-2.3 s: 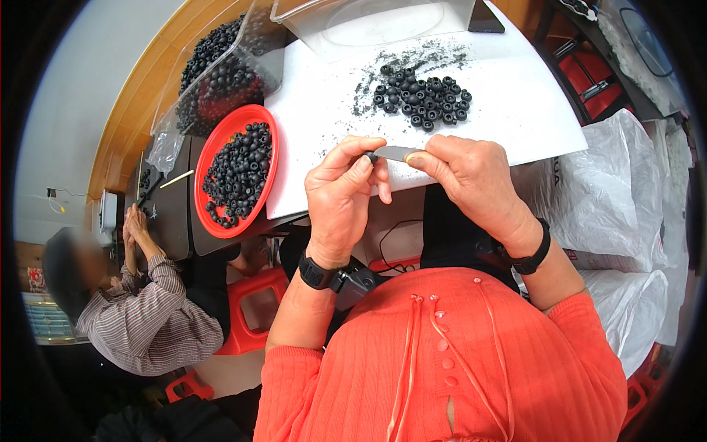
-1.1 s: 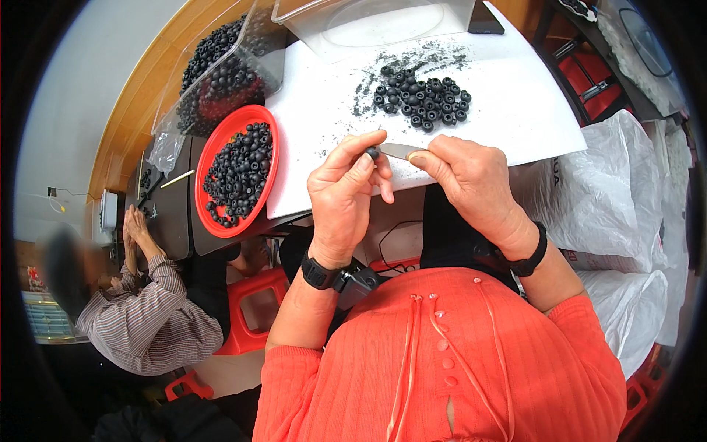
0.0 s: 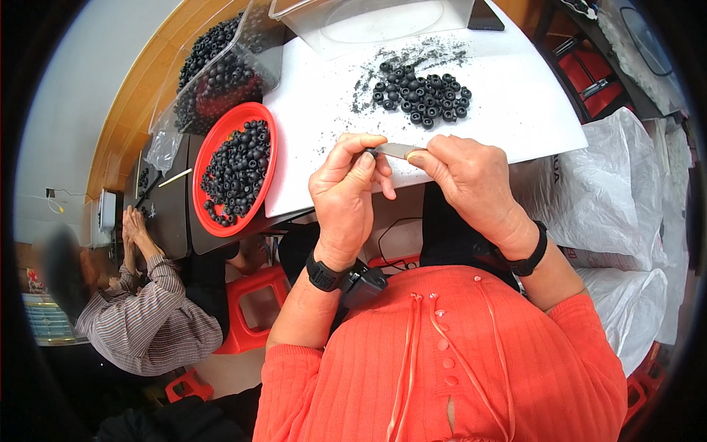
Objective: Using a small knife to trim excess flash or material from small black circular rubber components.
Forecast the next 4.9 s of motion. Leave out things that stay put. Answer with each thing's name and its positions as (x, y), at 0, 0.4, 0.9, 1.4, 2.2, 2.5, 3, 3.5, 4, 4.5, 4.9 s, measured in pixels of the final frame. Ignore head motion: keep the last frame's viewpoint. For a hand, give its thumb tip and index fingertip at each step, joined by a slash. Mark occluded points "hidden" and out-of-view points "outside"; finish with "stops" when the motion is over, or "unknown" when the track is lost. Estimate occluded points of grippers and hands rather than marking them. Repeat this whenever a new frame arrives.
small knife: (401, 151) (402, 149) (402, 150) (404, 151) (404, 152) (405, 152) (409, 152) (416, 146) (406, 148) (402, 164) (418, 144)
right hand: (412, 158)/(438, 163) (413, 157)/(438, 161) (413, 158)/(438, 162) (416, 156)/(438, 163) (415, 156)/(436, 162) (415, 158)/(440, 164) (420, 159)/(440, 165) (424, 153)/(443, 161) (416, 157)/(441, 164) (415, 166)/(437, 168) (428, 154)/(445, 162)

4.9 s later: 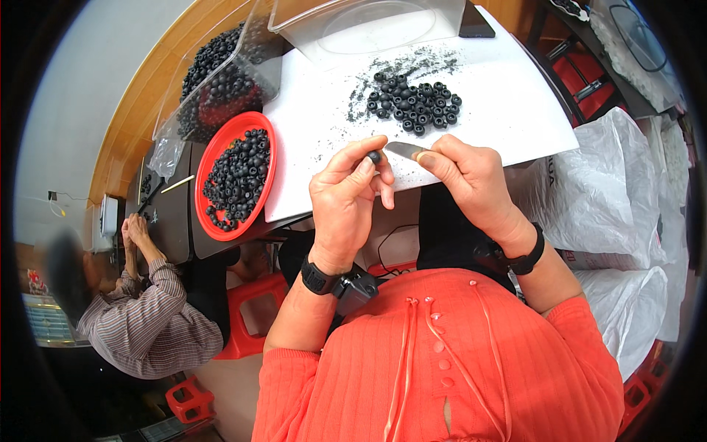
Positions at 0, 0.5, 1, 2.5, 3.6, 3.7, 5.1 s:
small knife: (410, 150) (410, 148) (415, 146) (476, 122) (475, 123) (475, 123) (418, 137)
small black rubber component: (373, 157) (374, 160) (351, 165) hidden hidden hidden hidden
pile of black rubber components: (413, 102) (413, 102) (413, 102) (420, 107) (386, 106) stops
left hand: (369, 160)/(380, 136) (369, 165)/(380, 140) (344, 170)/(353, 147) (429, 146)/(409, 84) (355, 163)/(343, 122) (352, 162)/(340, 130) (330, 179)/(326, 164)
right hand: (419, 159)/(436, 167) (418, 156)/(434, 164) (428, 154)/(435, 161) (485, 129)/(476, 146) (482, 130)/(476, 146) (481, 130)/(476, 147) (429, 142)/(431, 159)

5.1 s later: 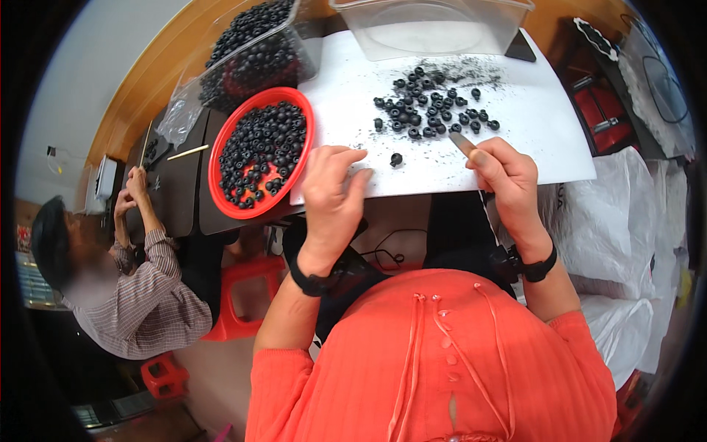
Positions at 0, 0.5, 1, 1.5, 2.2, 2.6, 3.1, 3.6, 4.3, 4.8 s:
small knife: (464, 145) (461, 145) (447, 147) (421, 154) (420, 159) (418, 160) (430, 158) (421, 159) (413, 165) (422, 154)
left hand: (367, 170)/(367, 155) (395, 162)/(397, 152) (393, 158)/(395, 143) (385, 158)/(399, 139) (387, 161)/(402, 141) (386, 162)/(400, 144) (388, 157)/(403, 142) unknown
right hand: (476, 152)/(471, 168) (472, 155)/(465, 168) (459, 158)/(457, 167) (435, 161)/(448, 172) (431, 165)/(449, 175) (429, 168)/(448, 177) (435, 167)/(451, 177) (432, 166)/(453, 179) (427, 169)/(446, 171) (422, 167)/(438, 167)

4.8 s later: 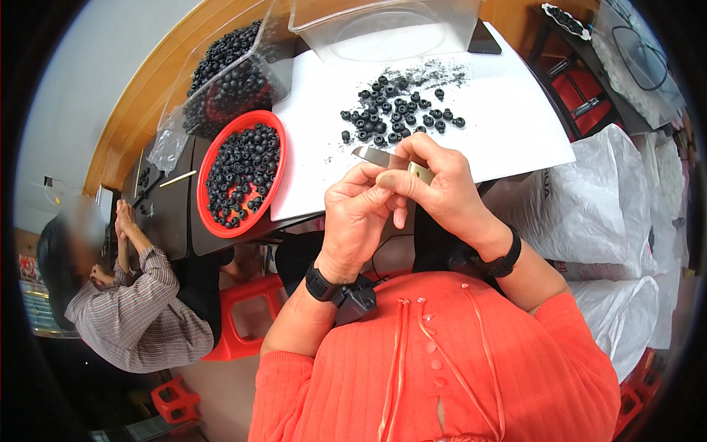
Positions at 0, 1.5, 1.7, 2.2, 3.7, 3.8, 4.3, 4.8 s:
small knife: (384, 159) (431, 142) (430, 141) (395, 156) (390, 159) (390, 159) (398, 156) (391, 159)
small black rubber component: (346, 136) (336, 141) (342, 144) (361, 159) stops
left hand: (383, 180)/(393, 172) (342, 144)/(334, 135) (345, 147)/(342, 137) (355, 162)/(365, 143) (360, 164)/(372, 146) stops
right hand: (384, 171)/(402, 169) (439, 155)/(448, 157) (438, 155)/(447, 157) (403, 165)/(426, 169) (400, 166)/(421, 169) (400, 166)/(422, 169) (404, 162)/(428, 169) (398, 165)/(425, 171)

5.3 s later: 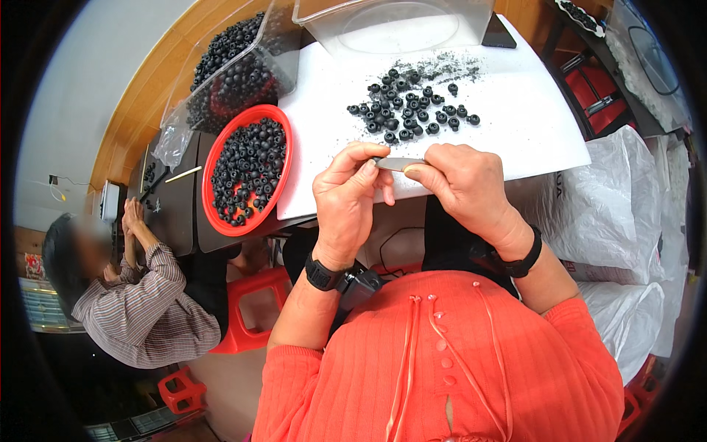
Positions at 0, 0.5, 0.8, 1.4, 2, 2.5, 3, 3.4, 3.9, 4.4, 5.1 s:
small knife: (400, 164) (432, 142) (440, 143) (440, 152) (439, 145) (453, 134) (455, 127) (454, 129) (457, 132) (452, 140) (408, 157)
small black rubber component: (374, 161) (213, 173) hidden hidden hidden hidden hidden hidden hidden hidden hidden
small black rubber component: (373, 127) (373, 127) (373, 127) (378, 141) (377, 155) (375, 155) (376, 155) (377, 155) (378, 155) (385, 156) (373, 158)
left hand: (372, 162)/(386, 146) (213, 175)/(211, 155) (335, 155)/(333, 145) (376, 151)/(376, 139) (375, 158)/(376, 146) (373, 159)/(371, 151) (375, 154)/(374, 153) (375, 153)/(371, 149) (380, 161)/(377, 153) (380, 159)/(380, 151) (366, 161)/(377, 144)
right hand: (411, 168)/(438, 173) (442, 152)/(446, 162) (449, 156)/(451, 165) (448, 164)/(446, 166) (446, 157)/(446, 161) (455, 137)/(454, 157) (459, 135)/(457, 154) (461, 137)/(458, 155) (463, 142)/(460, 157) (460, 147)/(456, 162) (415, 167)/(442, 172)

